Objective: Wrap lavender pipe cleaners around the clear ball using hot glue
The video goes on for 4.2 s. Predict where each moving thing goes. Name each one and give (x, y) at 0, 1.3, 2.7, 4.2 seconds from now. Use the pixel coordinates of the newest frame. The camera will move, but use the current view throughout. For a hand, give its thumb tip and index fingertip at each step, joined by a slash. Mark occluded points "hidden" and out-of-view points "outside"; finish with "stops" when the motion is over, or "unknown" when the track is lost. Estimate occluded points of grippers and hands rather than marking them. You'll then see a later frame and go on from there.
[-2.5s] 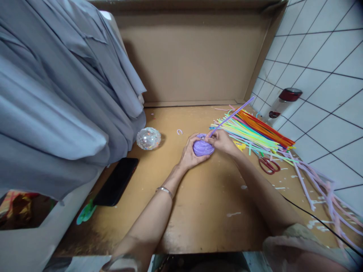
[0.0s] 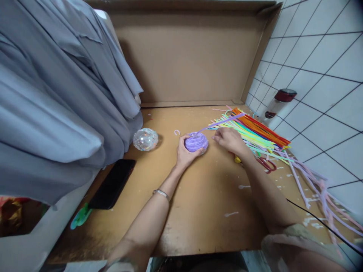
lavender pipe cleaner: (220, 123) (202, 111) (222, 132) (223, 133)
yellow hot glue gun: (237, 159) (230, 112) (214, 124) (214, 124)
right hand: (212, 138)/(214, 139) (229, 122)/(236, 114) (220, 132)/(220, 129) (220, 131)/(220, 130)

